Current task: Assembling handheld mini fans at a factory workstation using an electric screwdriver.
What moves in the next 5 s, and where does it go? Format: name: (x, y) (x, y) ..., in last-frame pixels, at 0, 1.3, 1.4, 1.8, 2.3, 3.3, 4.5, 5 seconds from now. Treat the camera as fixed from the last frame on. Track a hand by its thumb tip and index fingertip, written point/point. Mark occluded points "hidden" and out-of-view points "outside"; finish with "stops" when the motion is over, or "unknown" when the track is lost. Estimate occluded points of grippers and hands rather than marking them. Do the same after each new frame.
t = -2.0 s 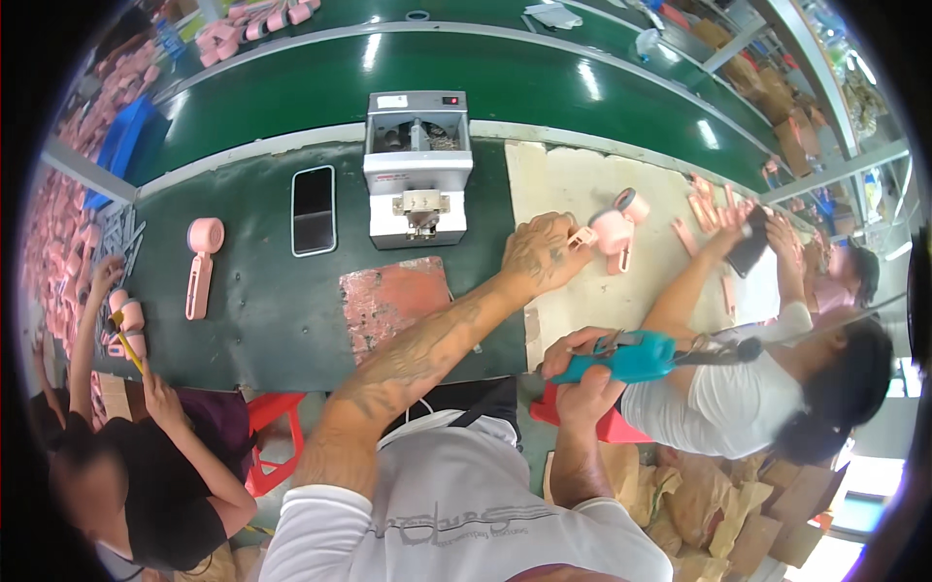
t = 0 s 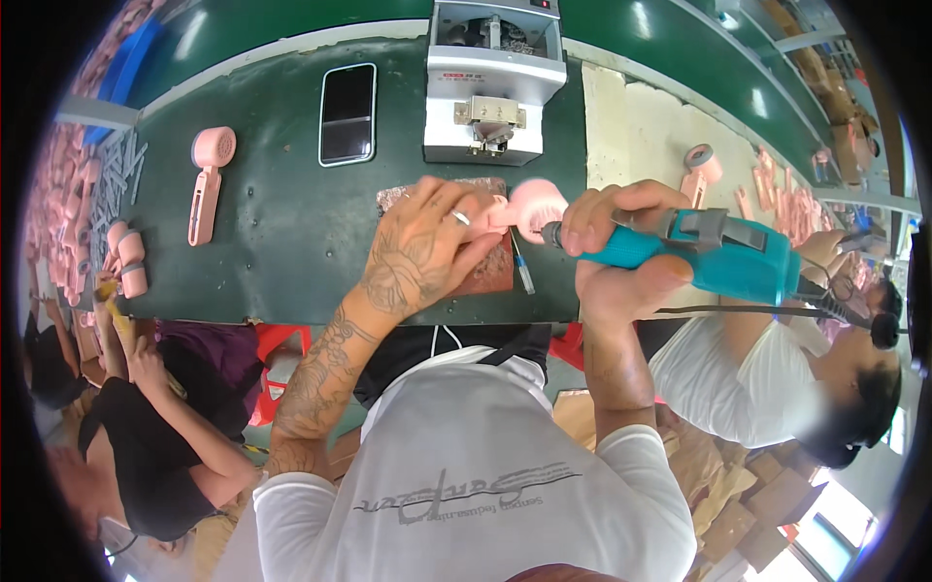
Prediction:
teal electric screwdriver: (696, 255) (699, 286) (693, 318) (686, 321) (721, 121) (757, 92) (658, 321) (663, 316)
pink mini fan: (513, 214) (492, 218) (482, 212) (479, 215) (443, 213) outside (477, 188) (478, 197)
left hand: (487, 238)/(489, 208) (471, 233)/(472, 223) (462, 232)/(467, 219) (471, 233)/(471, 226) (442, 233)/(444, 221) outside/(507, 2) (502, 219)/(483, 207) (508, 228)/(486, 215)
right hand: (691, 286)/(617, 186) (729, 387)/(666, 211) (701, 417)/(648, 247) (705, 437)/(676, 250) (732, 116)/(705, 35) (813, 110)/(741, 23) (669, 444)/(614, 263) (663, 423)/(619, 277)

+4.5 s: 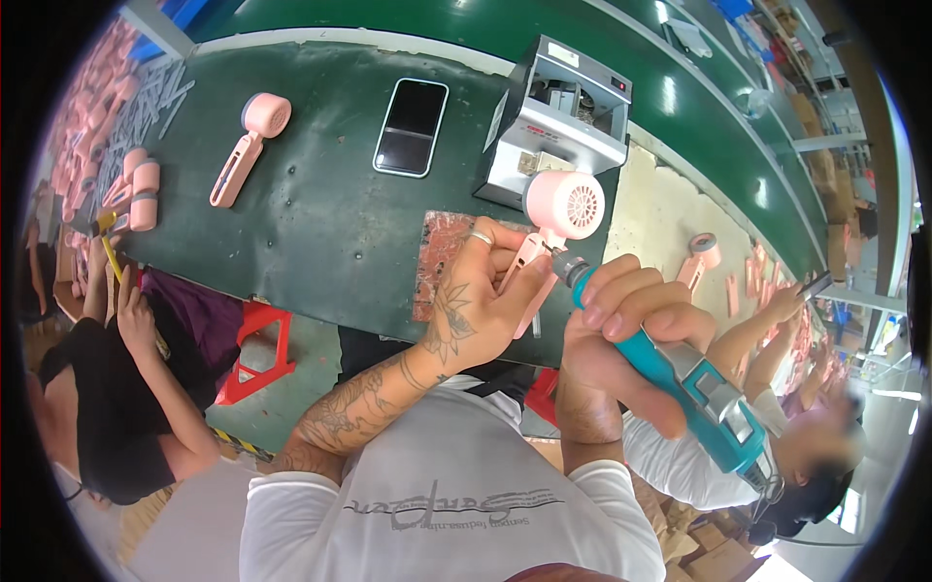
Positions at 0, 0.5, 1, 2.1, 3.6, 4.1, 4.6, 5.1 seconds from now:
teal electric screwdriver: (677, 371) (678, 369) (669, 179) (644, 273) (662, 375) (676, 368) (677, 207) (655, 209)
pink mini fan: (545, 237) (546, 245) (537, 272) (537, 262) (219, 153) stops
pink mini fan: (696, 263) (696, 263) (696, 263) hidden (724, 278) (687, 280) (542, 275) (534, 258)
left hand: (542, 266)/(525, 251) (544, 275)/(526, 259) (527, 280)/(531, 244) (521, 271)/(533, 237) (689, 292)/(674, 257) (648, 277)/(647, 260) (525, 281)/(530, 242) (526, 277)/(531, 234)
right hand: (669, 467)/(656, 324) (665, 452)/(651, 335) (669, 180)/(622, 139) (624, 285)/(588, 240) (633, 377)/(638, 336) (660, 375)/(649, 330) (665, 214)/(626, 162) (633, 204)/(597, 176)

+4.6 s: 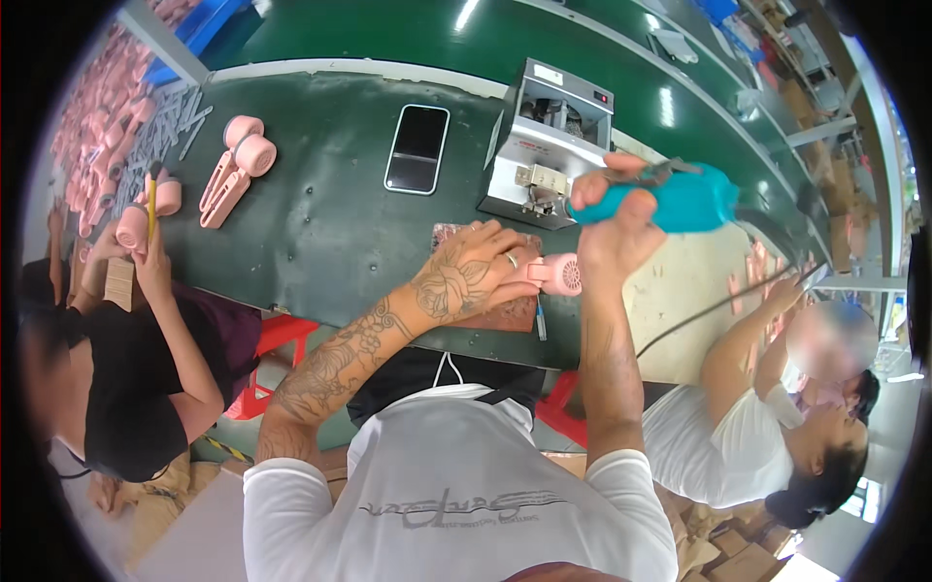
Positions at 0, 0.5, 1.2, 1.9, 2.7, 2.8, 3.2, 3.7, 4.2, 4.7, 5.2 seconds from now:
teal electric screwdriver: (658, 201) (601, 188) (575, 192) (598, 175) (575, 235) (570, 228) (667, 265) (711, 196) (711, 217) (711, 216) (665, 205)
pink mini fan: (542, 274) (537, 261) (537, 263) (540, 266) (537, 262) (535, 261) (551, 291) (265, 169) (252, 171) stops
left hand: (530, 285)/(532, 249) (530, 282)/(533, 241) (534, 282)/(525, 252) (520, 274)/(533, 244) (522, 274)/(534, 243) (521, 272)/(532, 243) (514, 303)/(529, 280) (261, 196)/(251, 175) (425, 161)/(374, 124) (433, 151)/(396, 123) (452, 128)/(434, 116)
right hand: (644, 206)/(611, 167) (615, 200)/(587, 181) (598, 220)/(581, 217) (597, 174)/(580, 163) (605, 266)/(585, 243) (597, 263)/(581, 244) (672, 268)/(631, 233) (676, 176)/(680, 167) (634, 193)/(650, 177) (629, 194)/(641, 178) (656, 190)/(663, 174)

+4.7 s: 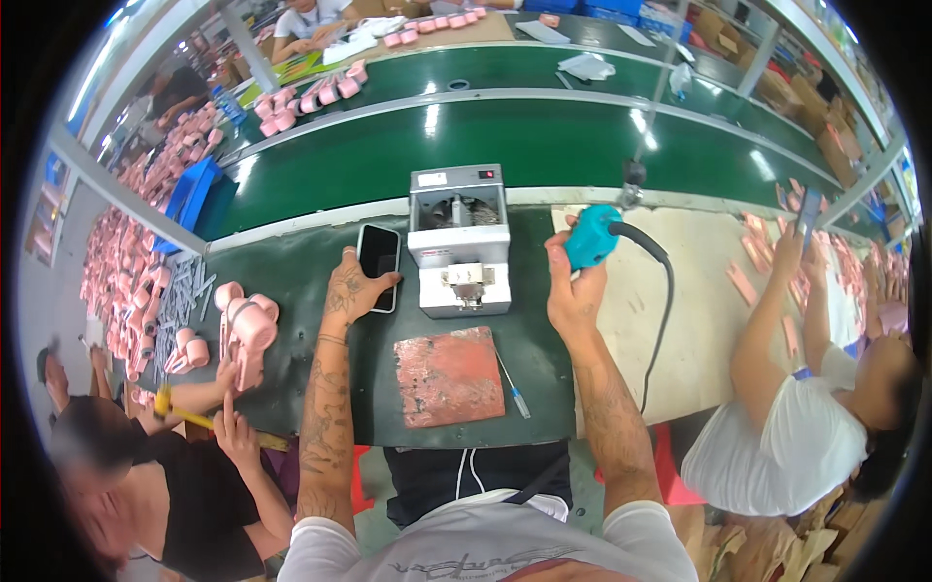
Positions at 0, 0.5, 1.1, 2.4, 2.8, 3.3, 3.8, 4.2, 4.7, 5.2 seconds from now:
teal electric screwdriver: (588, 239) (543, 253) (528, 265) (508, 316) stops
pink mini fan with blue battery: (250, 343) (250, 343) (250, 343) (299, 387) (299, 391) (304, 398) (307, 398) (305, 397) (305, 400) (294, 400)
small blue-handled screwdriver: (514, 390) (514, 390) (514, 390) (576, 412) (510, 416) (357, 411) (351, 409) (351, 410) (361, 408) (505, 392)
left hand: (394, 275)/(361, 259) (390, 254)/(381, 246) (367, 358)/(345, 346) (374, 399)/(333, 381) (379, 399)/(341, 382) (381, 413)/(355, 391) (384, 414)/(360, 395) (384, 414)/(359, 403) (383, 411)/(360, 404) (349, 412)/(349, 388)
right hand: (556, 250)/(564, 228) (579, 233)/(587, 212) (580, 235)/(592, 212) (595, 411)/(591, 406) (540, 423)/(538, 415) (410, 418)/(381, 408) (412, 417)/(378, 406) (409, 429)/(377, 409) (418, 427)/(379, 406) (550, 396)/(552, 374)

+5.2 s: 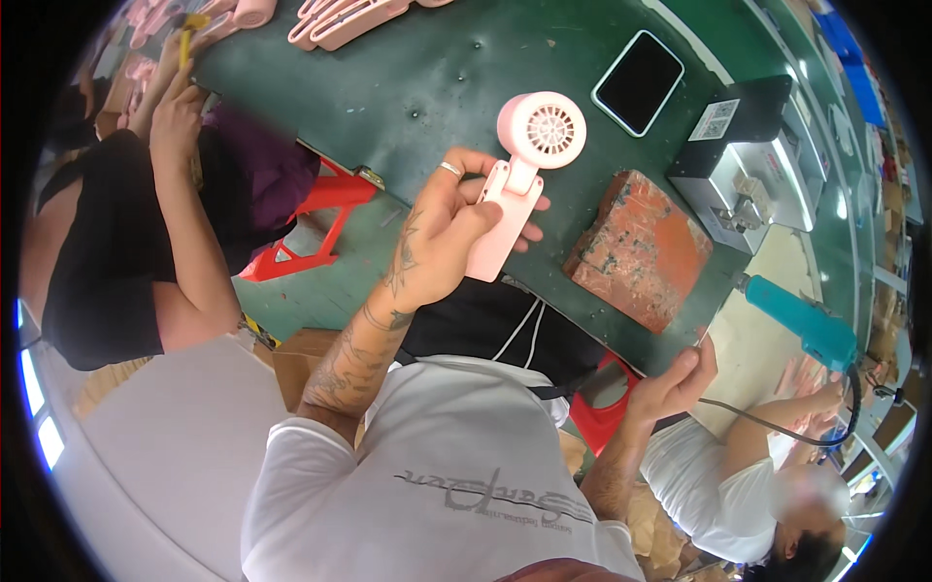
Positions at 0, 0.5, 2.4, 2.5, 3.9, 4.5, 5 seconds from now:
teal electric screwdriver: (801, 320) (797, 306) (779, 448) (780, 448) (779, 350) (794, 301) (794, 301)
pink mini fan with blue battery: (523, 172) (595, 231) (663, 296) (663, 296) (651, 294) (656, 305) (645, 296)
small blue-handled screwdriver: (702, 338) (701, 307) stops
pink fan handle cover: (504, 226) (564, 288) (641, 344) (642, 345) (639, 343) (663, 356) (679, 372)
left hand: (492, 207)/(505, 170) (561, 224)/(608, 248) (654, 317)/(662, 307) (654, 318)/(662, 307) (637, 292)/(665, 294) (639, 312)/(664, 299) (624, 300)/(654, 292)
right hand: (690, 348)/(701, 328) (794, 350)/(804, 289) (746, 521)/(784, 424) (745, 520)/(783, 422) (750, 340)/(776, 319) (637, 359)/(688, 338) (637, 378)/(698, 361)

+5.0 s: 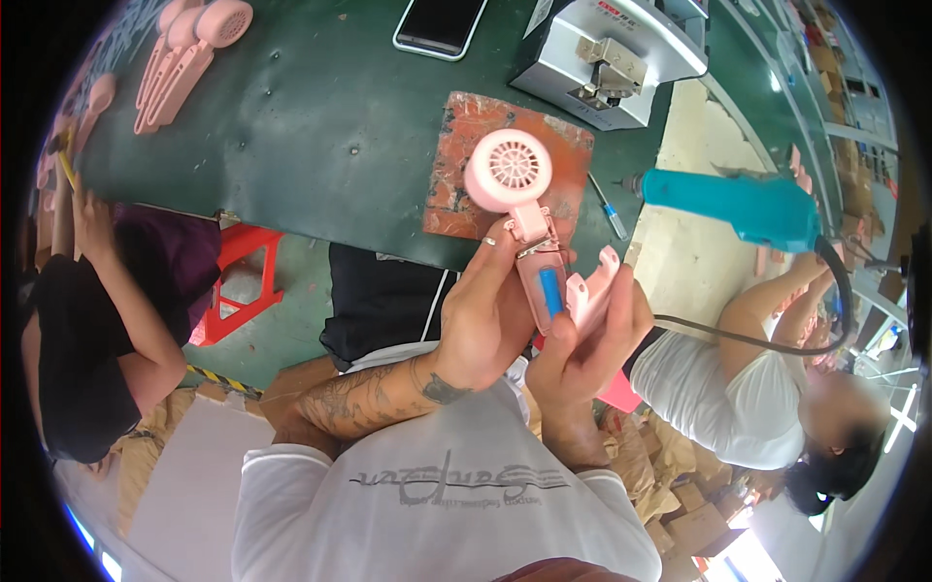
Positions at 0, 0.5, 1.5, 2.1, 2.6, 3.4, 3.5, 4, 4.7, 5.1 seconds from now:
pink mini fan with blue battery: (526, 218) (520, 217) (506, 235) (504, 236) (515, 240) (520, 230) (520, 229) (516, 230) (508, 225) (505, 222)
small blue-handled screwdriver: (609, 208) (609, 208) (539, 287) (520, 269) (517, 258) (533, 337) (530, 334) (515, 327) (509, 344) (553, 287)
pink fan handle cover: (593, 291) (640, 256) (633, 241) stops
left hand: (497, 231)/(540, 210) (531, 270)/(543, 223) (492, 276)/(515, 250) (492, 286)/(502, 256) (503, 286)/(510, 249) (512, 309)/(524, 244) (514, 308)/(524, 243) (513, 303)/(522, 244) (498, 302)/(516, 247) (489, 254)/(510, 248)
right hand: (549, 312)/(618, 270) (625, 259)/(648, 238) (574, 294)/(577, 278) (549, 294)/(547, 264) (542, 264)/(547, 251) (515, 284)/(523, 268) (512, 279)/(520, 268) (514, 284)/(520, 262) (501, 277)/(507, 263) (500, 279)/(545, 262)

